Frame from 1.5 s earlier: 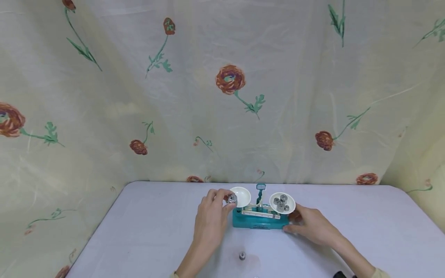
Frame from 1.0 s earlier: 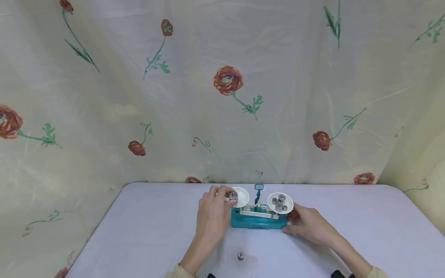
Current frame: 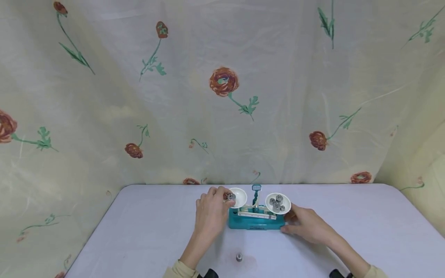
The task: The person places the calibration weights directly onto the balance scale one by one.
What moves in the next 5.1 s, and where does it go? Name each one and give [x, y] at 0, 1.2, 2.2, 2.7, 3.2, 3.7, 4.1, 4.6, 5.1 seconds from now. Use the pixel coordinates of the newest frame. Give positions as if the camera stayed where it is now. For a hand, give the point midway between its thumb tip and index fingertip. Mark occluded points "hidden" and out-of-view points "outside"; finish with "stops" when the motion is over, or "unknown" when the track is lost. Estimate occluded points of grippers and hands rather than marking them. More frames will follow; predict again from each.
left hand: [237, 193] [237, 193] [236, 192] [236, 196] [245, 217] [246, 241] [247, 248] stops

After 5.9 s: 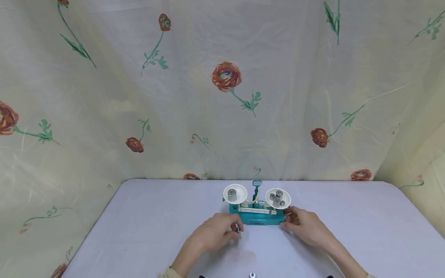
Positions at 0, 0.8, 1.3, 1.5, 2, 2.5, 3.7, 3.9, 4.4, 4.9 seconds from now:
small silver calibration weight: [237, 229] [238, 214] [236, 201] [235, 199] [235, 198] [236, 197] stops
left hand: [245, 227] [247, 210] [244, 198] [243, 196] [243, 196] [243, 195] [241, 195] [237, 194] [235, 205] [254, 245]

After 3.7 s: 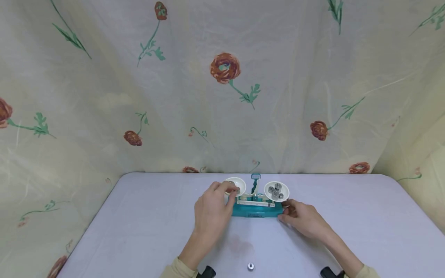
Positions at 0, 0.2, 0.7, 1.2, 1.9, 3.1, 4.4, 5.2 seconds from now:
small silver calibration weight: [250, 267] [250, 267] [250, 267] [250, 267] [250, 267] [244, 253] [221, 183] [229, 189]
left hand: [240, 188] [236, 188] [234, 198] [253, 238] [257, 262] [251, 249] [230, 182] [238, 187]

